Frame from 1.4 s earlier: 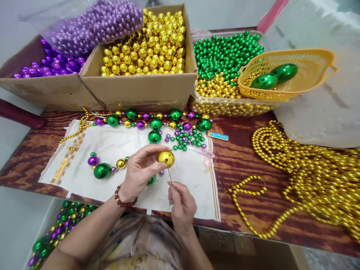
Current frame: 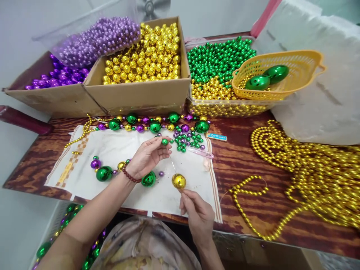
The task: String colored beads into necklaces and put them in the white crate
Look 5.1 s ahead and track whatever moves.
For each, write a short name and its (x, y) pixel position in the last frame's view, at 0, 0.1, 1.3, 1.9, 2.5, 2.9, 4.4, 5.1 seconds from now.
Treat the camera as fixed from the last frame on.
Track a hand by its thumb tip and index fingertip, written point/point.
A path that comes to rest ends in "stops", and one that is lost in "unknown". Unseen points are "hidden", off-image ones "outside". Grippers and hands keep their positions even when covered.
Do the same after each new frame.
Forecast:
large gold bead: (179, 181) (177, 181) hidden hidden (179, 170) (174, 182) (167, 181) (168, 180)
small green bead: (165, 142) (163, 143) hidden hidden (177, 162) (172, 174) (165, 172) (166, 173)
large purple bead: hidden hidden hidden hidden (140, 127) (158, 147) (156, 148) (158, 156)
long needle with thread: (175, 170) (174, 171) hidden hidden (176, 155) (169, 164) (164, 165) (166, 169)
left hand: (165, 139)/(170, 140) (164, 139)/(170, 141) (68, 79)/(76, 82) (77, 76)/(74, 72) (135, 123)/(142, 119) (161, 153)/(159, 138) (157, 152)/(156, 141) (162, 163)/(157, 149)

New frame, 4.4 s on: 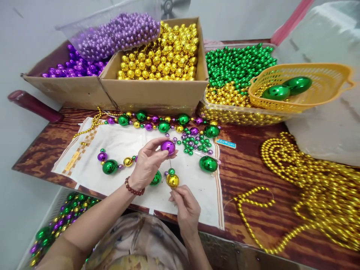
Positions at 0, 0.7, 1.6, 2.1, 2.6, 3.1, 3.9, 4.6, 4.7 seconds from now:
large gold bead: (173, 181) (174, 180) (173, 179) (168, 176) (173, 178) (173, 176) (198, 190) (197, 188) (198, 184)
small green bead: (172, 172) (173, 173) (172, 171) (168, 168) (171, 170) hidden hidden (196, 181) (197, 176)
large purple bead: (168, 148) (170, 155) (170, 156) (167, 150) (168, 153) (171, 155) (198, 177) (194, 170) (196, 165)
long needle with thread: (170, 165) (173, 169) (172, 168) (168, 164) hidden hidden (198, 175) (194, 170) (196, 165)
left hand: (169, 151)/(168, 140) (174, 162)/(170, 148) (170, 161)/(169, 146) (170, 153)/(168, 143) (175, 158)/(170, 144) (178, 159)/(172, 147) (209, 124)/(212, 125) (229, 93)/(232, 94) (238, 92)/(243, 92)
right hand: (174, 190)/(170, 193) (175, 188)/(171, 193) (175, 187)/(170, 193) (168, 188)/(164, 189) (174, 185)/(171, 188) (173, 183)/(170, 187) (200, 192)/(195, 196) stops

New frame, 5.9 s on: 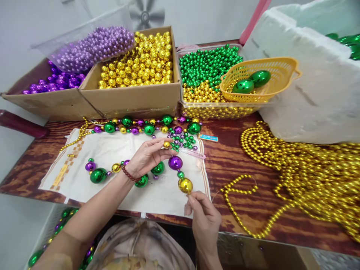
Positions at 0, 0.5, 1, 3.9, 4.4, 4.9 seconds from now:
large gold bead: (185, 185) (182, 184) hidden (169, 180) stops
small green bead: (181, 175) (179, 174) hidden hidden hidden (178, 182)
large purple bead: (175, 163) (175, 162) hidden hidden hidden (187, 184)
small gold bead: (167, 145) (173, 152) hidden hidden hidden (197, 186)
large green bead: (157, 168) (157, 168) (157, 168) (157, 168) (157, 168) (172, 158)
long needle with thread: (178, 170) (177, 169) (211, 170) hidden hidden hidden
left hand: (167, 142)/(172, 141) (174, 146)/(177, 148) (207, 168)/(206, 176) (196, 186)/(194, 187) (196, 184)/(195, 180) (175, 163)/(172, 151)
right hand: (191, 195)/(188, 201) (184, 193)/(182, 196) (214, 178)/(210, 176) unknown

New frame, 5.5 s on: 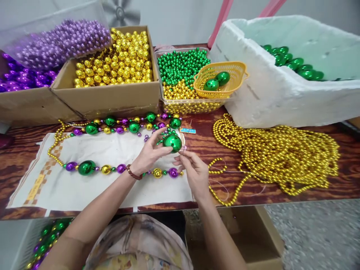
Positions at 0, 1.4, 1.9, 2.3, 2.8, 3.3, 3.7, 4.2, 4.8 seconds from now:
large green bead: (172, 143) (159, 131) (157, 131) (158, 132) (158, 132) (156, 131) stops
long needle with thread: (179, 152) (170, 160) (168, 160) (169, 159) (168, 159) (164, 161) (163, 160) (164, 159) (163, 162)
left hand: (171, 146)/(170, 130) (156, 126)/(158, 125) (151, 123)/(158, 127) (153, 124)/(159, 127) (155, 125)/(158, 127) (157, 127)/(156, 123) (149, 120)/(154, 125) (150, 122)/(157, 126) (153, 125)/(150, 124)
right hand: (181, 157)/(178, 154) (178, 180)/(174, 176) (177, 182)/(172, 180) (177, 180)/(172, 179) (176, 179)/(171, 179) (172, 180)/(167, 179) (171, 182)/(165, 180) (172, 181)/(166, 178) (169, 180)/(164, 179)

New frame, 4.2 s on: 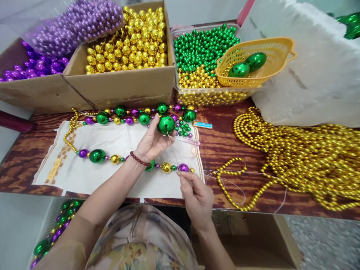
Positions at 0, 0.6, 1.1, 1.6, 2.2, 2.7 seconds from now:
long needle with thread: (174, 154) (173, 157) (175, 160) (180, 163) (176, 159) (176, 160)
left hand: (162, 113)/(169, 117) (164, 117)/(161, 114) (168, 124)/(164, 119) (161, 116)/(170, 124) (166, 117)/(170, 124) (166, 117)/(168, 122)
right hand: (182, 178)/(175, 175) (179, 177)/(173, 175) (179, 182)/(172, 178) (184, 187)/(176, 183) (184, 184)/(175, 180) (184, 184)/(175, 180)

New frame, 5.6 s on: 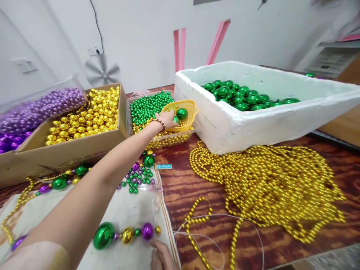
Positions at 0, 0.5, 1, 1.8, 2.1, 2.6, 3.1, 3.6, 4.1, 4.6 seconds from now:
large green bead: (175, 120) (142, 163) (101, 184) (98, 188) (90, 199) (83, 205) (87, 205) (86, 213) (109, 216) (129, 210)
long needle with thread: hidden (153, 222) (123, 221) (116, 222) (118, 221) (116, 223) (116, 226) (114, 227) (123, 227) (137, 222)
left hand: (180, 127)/(175, 118) (146, 169)/(148, 153) (93, 174)/(106, 177) (90, 177)/(103, 179) (84, 190)/(101, 182) (78, 197)/(94, 189) (79, 197)/(97, 189) (89, 205)/(101, 194) (110, 213)/(118, 200) (116, 187)/(121, 185)

